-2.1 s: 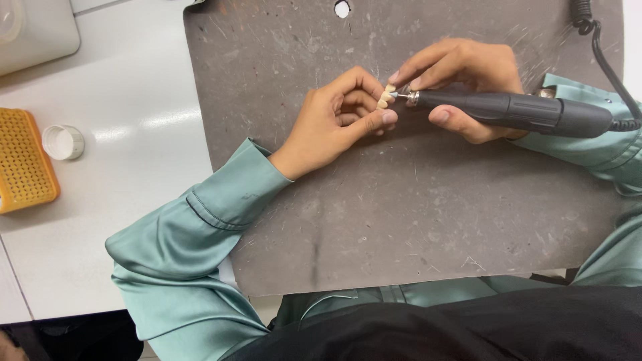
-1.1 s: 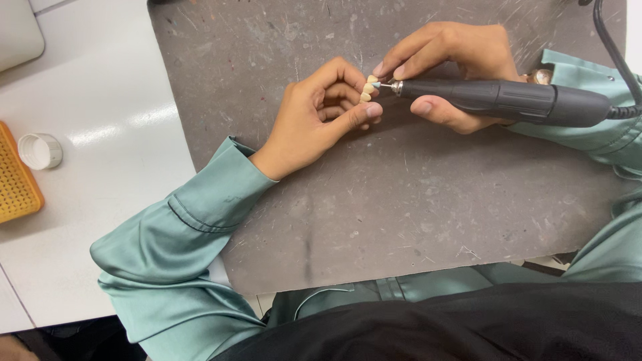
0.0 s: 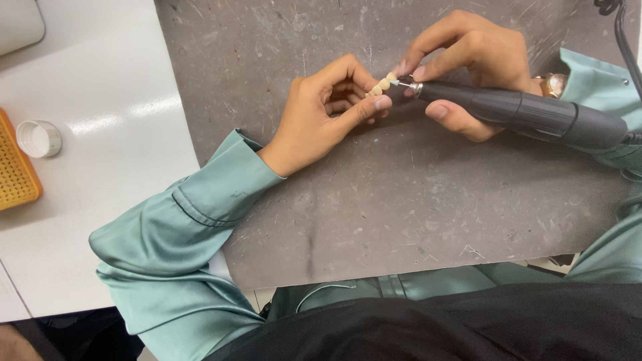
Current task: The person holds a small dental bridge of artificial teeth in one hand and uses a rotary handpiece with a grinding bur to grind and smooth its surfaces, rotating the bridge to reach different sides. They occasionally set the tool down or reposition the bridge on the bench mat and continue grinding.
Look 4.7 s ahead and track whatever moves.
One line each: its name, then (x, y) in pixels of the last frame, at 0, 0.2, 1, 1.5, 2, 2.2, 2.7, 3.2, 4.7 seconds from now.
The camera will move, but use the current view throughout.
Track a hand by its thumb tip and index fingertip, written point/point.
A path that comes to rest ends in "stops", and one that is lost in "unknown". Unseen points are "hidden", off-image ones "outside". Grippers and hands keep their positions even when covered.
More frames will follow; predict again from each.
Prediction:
dark gray rotary handpiece: (520, 111) (523, 110) (509, 115) (518, 113) (515, 114) (510, 116) (513, 115) (499, 119) (501, 115)
right hand: (430, 102)/(430, 72) (428, 101)/(429, 72) (417, 106)/(423, 73) (425, 104)/(428, 77) (423, 109)/(424, 78) (419, 111)/(423, 77) (423, 106)/(425, 77) (412, 121)/(416, 80) (413, 111)/(416, 74)

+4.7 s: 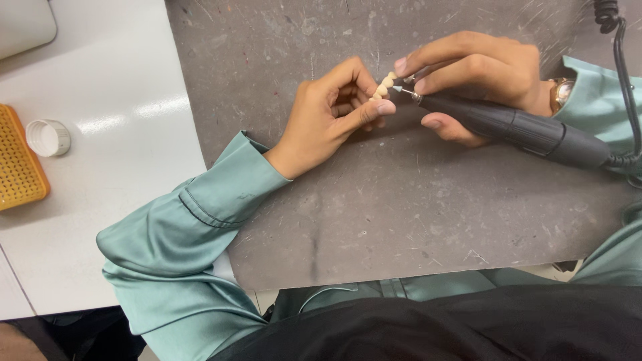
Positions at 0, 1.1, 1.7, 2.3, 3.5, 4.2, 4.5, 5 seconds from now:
small ivory dental bridge: (385, 86) (383, 97) (378, 87) (375, 77) (389, 87) (386, 85) (384, 78) (387, 80)
dark gray rotary handpiece: (510, 126) (490, 138) (494, 130) (495, 131) (509, 127) (498, 127) (502, 124) (504, 113)
left hand: (387, 106)/(370, 103) (391, 122)/(361, 115) (388, 111)/(362, 104) (371, 80)/(369, 82) (385, 101)/(379, 85) (383, 101)/(375, 86) (380, 92)/(372, 81) (383, 95)/(375, 82)
right hand: (420, 119)/(424, 82) (407, 138)/(406, 100) (407, 130)/(407, 96) (415, 140)/(410, 101) (418, 121)/(426, 86) (413, 115)/(417, 80) (415, 110)/(419, 79) (416, 109)/(419, 75)

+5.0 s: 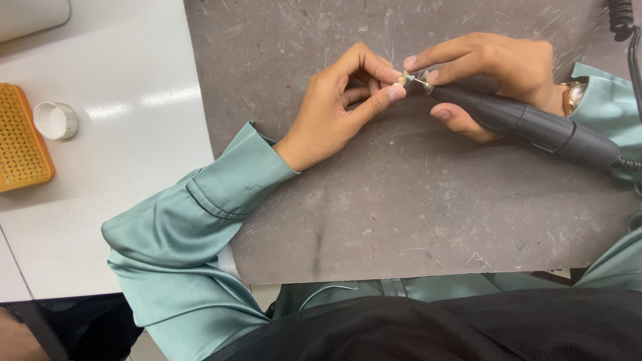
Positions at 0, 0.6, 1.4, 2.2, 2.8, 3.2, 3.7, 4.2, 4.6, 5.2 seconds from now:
small ivory dental bridge: (402, 80) (404, 84) (404, 86) (406, 89) (406, 90) (402, 94) (402, 116) (401, 107) (398, 104) (397, 98)
dark gray rotary handpiece: (522, 119) (521, 127) (548, 37) (536, 47) (537, 37) (540, 64) (526, 92) (557, 92) (558, 106) (564, 69)
left hand: (397, 96)/(390, 82) (397, 100)/(392, 86) (398, 102)/(393, 86) (399, 104)/(396, 88) (401, 108)/(397, 89) (396, 108)/(392, 91) (394, 135)/(394, 108) (393, 129)/(399, 95) (390, 125)/(397, 91) (393, 120)/(398, 84)
right hand: (431, 111)/(436, 77) (432, 116)/(439, 84) (502, 19)/(454, 67) (466, 45)/(436, 54) (483, 25)/(432, 62) (479, 60)/(462, 97) (477, 82)/(449, 113) (454, 65)/(442, 68) (476, 106)/(463, 115) (482, 49)/(470, 77)

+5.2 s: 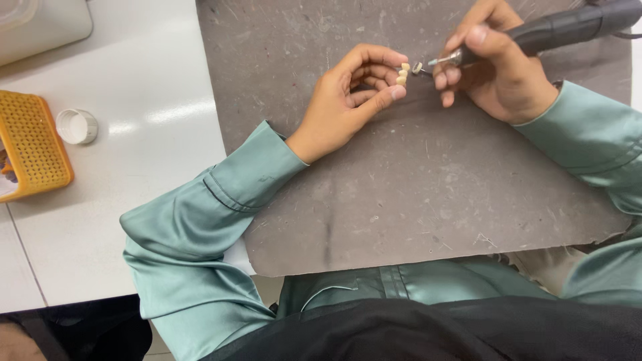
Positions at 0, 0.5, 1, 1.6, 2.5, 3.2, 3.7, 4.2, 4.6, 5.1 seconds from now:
small ivory dental bridge: (402, 75) (410, 83) (411, 86) (408, 89) (406, 93) (405, 94) (402, 84) (399, 82) (403, 88) (408, 90)
dark gray rotary handpiece: (545, 32) (536, 39) (526, 63) (520, 67) (517, 73) (513, 75) (511, 75) (503, 65) (505, 69) (521, 63)
left hand: (400, 95)/(402, 63) (401, 100)/(405, 78) (401, 102)/(404, 86) (402, 104)/(401, 89) (400, 107)/(396, 95) (399, 106)/(393, 95) (394, 100)/(387, 89) (390, 99)/(385, 86) (396, 106)/(392, 91) (401, 107)/(395, 96)
right hand: (473, 22)/(465, 50) (457, 40)/(451, 52) (445, 73)/(449, 64) (437, 79)/(445, 72) (435, 89)/(437, 77) (433, 91)/(435, 81) (433, 82)/(435, 73) (435, 67)/(436, 57) (429, 69)/(427, 63) (435, 69)/(434, 58)

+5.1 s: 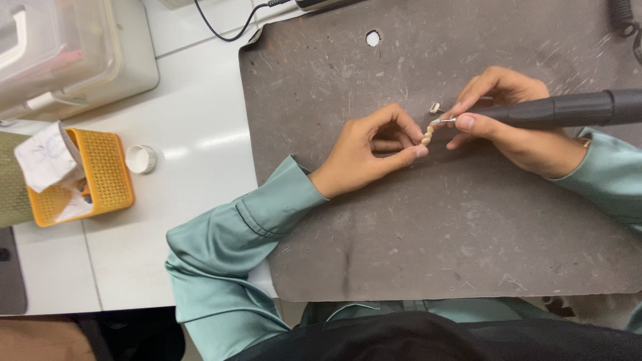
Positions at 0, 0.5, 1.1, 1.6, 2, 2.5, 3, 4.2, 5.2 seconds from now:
small ivory dental bridge: (427, 135) (434, 123) (430, 132) (428, 128) (431, 131) (429, 133) (429, 133) (422, 156) (411, 165)
dark gray rotary handpiece: (550, 112) (567, 97) (556, 112) (551, 109) (548, 109) (555, 120) (553, 123) (555, 147) (554, 153)
left hand: (420, 152)/(415, 140) (427, 142)/(417, 130) (421, 149)/(423, 126) (420, 143)/(422, 122) (421, 147)/(420, 131) (419, 149)/(418, 133) (417, 150)/(419, 130) (413, 173)/(413, 148) (403, 181)/(407, 155)
right hand: (456, 116)/(454, 105) (467, 100)/(470, 88) (465, 113)/(471, 106) (467, 113)/(470, 100) (482, 99)/(461, 104) (479, 111)/(469, 88) (477, 115)/(465, 99) (462, 145)/(453, 129) (456, 159)/(448, 150)

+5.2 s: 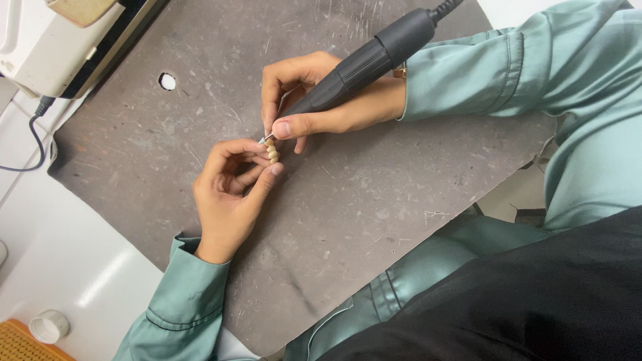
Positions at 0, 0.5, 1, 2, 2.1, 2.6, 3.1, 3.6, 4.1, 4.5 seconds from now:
small ivory dental bridge: (272, 151) (272, 150) (267, 139) (260, 133) (261, 133) (262, 135) stops
dark gray rotary handpiece: (356, 70) (358, 66) (344, 60) (338, 52) (339, 53) (343, 54) (345, 56) (398, 71) (375, 97) (359, 65)
left hand: (276, 169)/(260, 146) (275, 167)/(260, 144) (269, 157)/(255, 135) (264, 152)/(250, 131) (264, 152)/(252, 131) (265, 153)/(253, 129) (267, 156)/(254, 133) stops
right hand: (276, 134)/(273, 125) (275, 132)/(272, 123) (273, 119)/(268, 108) (274, 101)/(271, 94) (275, 101)/(272, 94) (276, 107)/(273, 97) (273, 111)/(270, 101) (301, 99)/(273, 74) (292, 128)/(279, 96) (278, 105)/(274, 86)

